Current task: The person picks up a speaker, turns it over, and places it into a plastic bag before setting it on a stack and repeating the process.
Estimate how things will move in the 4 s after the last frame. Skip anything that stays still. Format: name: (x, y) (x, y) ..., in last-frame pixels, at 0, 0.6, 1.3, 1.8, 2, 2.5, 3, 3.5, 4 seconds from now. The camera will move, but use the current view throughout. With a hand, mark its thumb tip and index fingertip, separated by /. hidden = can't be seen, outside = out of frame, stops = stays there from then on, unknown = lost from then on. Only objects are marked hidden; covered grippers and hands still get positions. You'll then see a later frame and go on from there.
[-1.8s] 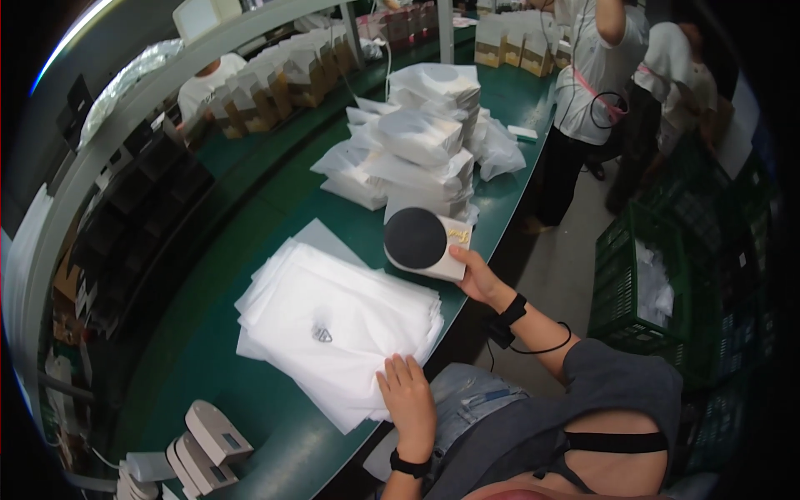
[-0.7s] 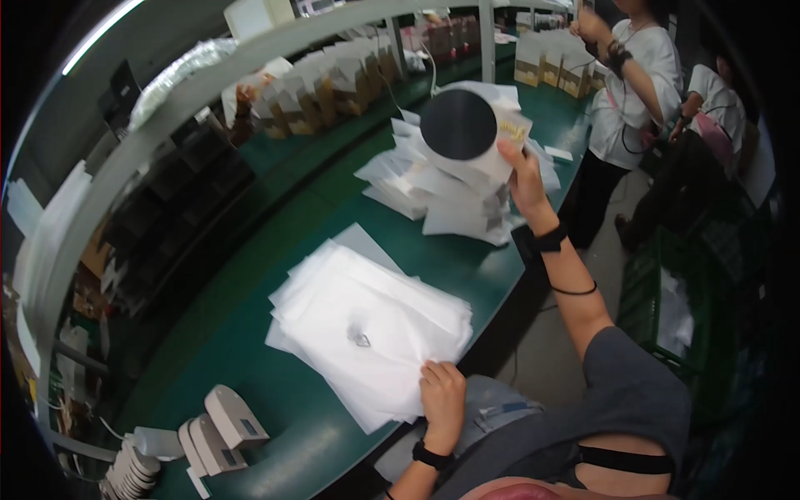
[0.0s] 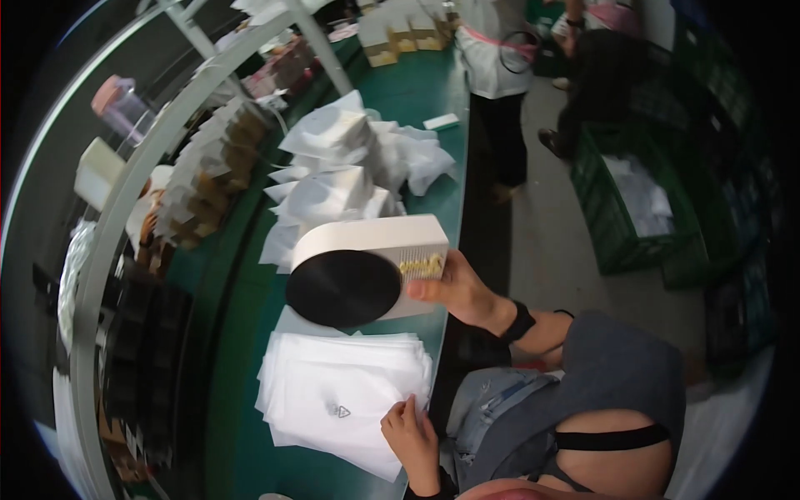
beige speaker with black disc: (366, 270) (413, 243) (406, 304) (387, 390) (385, 383) (387, 348) (402, 325) (412, 324) hidden
translucent white plastic bag: (346, 397) (346, 397) (348, 394) (347, 403) (359, 417) (373, 408) (351, 434) (375, 418) (369, 411)
left hand: (419, 415)/(411, 401) (408, 411)/(406, 406) (397, 413)/(396, 410) (366, 414)/(373, 411) (363, 418)/(367, 411) (358, 412)/(363, 404) (332, 441)/(336, 436) (363, 426)/(360, 425) (385, 415)/(386, 408)
right hand: (419, 279)/(391, 260) (457, 244)/(425, 238) (447, 301)/(411, 300) (419, 380)/(390, 374) (418, 376)/(390, 364) (416, 335)/(392, 342) (424, 328)/(410, 314) (435, 329)/(424, 309) unknown

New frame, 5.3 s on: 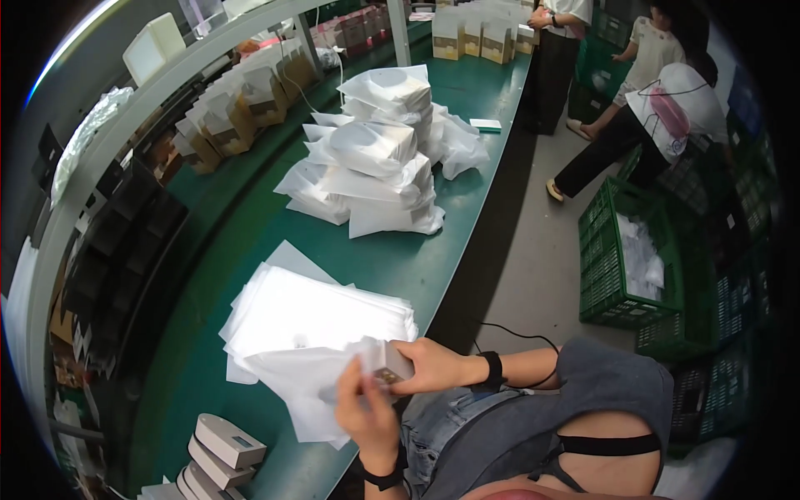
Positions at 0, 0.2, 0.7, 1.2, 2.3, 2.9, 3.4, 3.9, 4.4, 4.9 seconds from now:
beige speaker with black disc: (356, 370) (340, 372) (297, 413) (364, 415) (389, 423) (357, 264) (366, 239) stops
translucent white plastic bag: (328, 380) (347, 363) (292, 399) (336, 409) (388, 423) (358, 266) (363, 239) stops
left hand: (373, 377)/(361, 365) (419, 384)/(417, 375) (201, 439)/(206, 429) (308, 393)/(313, 369) (354, 421)/(333, 399) (336, 434)/(322, 417) (311, 444)/(311, 432) (279, 454)/(278, 444) (285, 451)/(288, 441) (286, 451)/(288, 442)
right hand: (385, 384)/(375, 355) (371, 373)/(352, 351) (323, 426)/(311, 417) (339, 420)/(319, 417) (414, 415)/(394, 414) (379, 270)/(377, 266) (409, 286)/(404, 278) (380, 292)/(368, 265) (399, 279)/(393, 276) (400, 277)/(394, 274)

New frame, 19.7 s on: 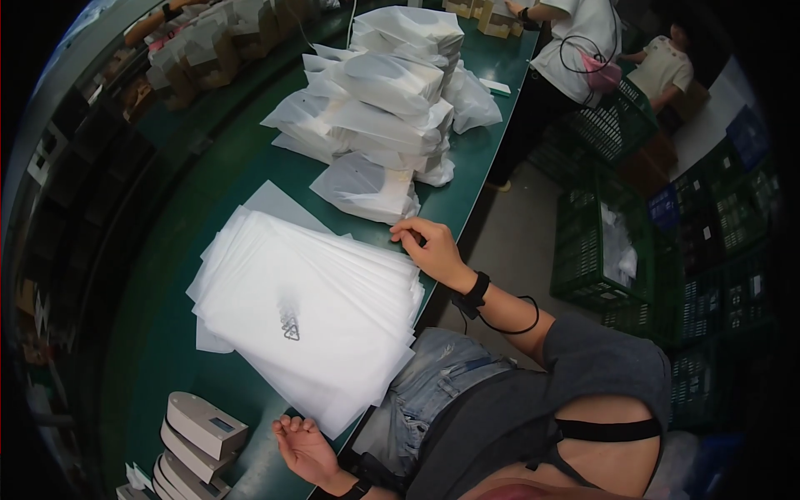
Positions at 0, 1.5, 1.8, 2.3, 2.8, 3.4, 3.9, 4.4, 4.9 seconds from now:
beige speaker with black disc: (194, 451) (187, 446) (309, 333) (335, 325) (240, 460) (297, 414) (302, 408) (357, 238) (356, 207)
left hand: (279, 437)/(277, 426) (213, 433)/(185, 430) (293, 390)/(246, 366) (385, 353)/(279, 366) (243, 483)/(219, 451) (286, 495)/(236, 432) (254, 444)/(255, 398) (308, 460)/(281, 406) (378, 381)/(348, 364)
right hand: (406, 233)/(397, 230) (407, 233)/(400, 232) (388, 355)/(351, 298) (367, 348)/(352, 289) (387, 359)/(364, 336) (352, 414)/(323, 393) (369, 435)/(320, 383) (379, 265)/(356, 289) (425, 225)/(384, 211)

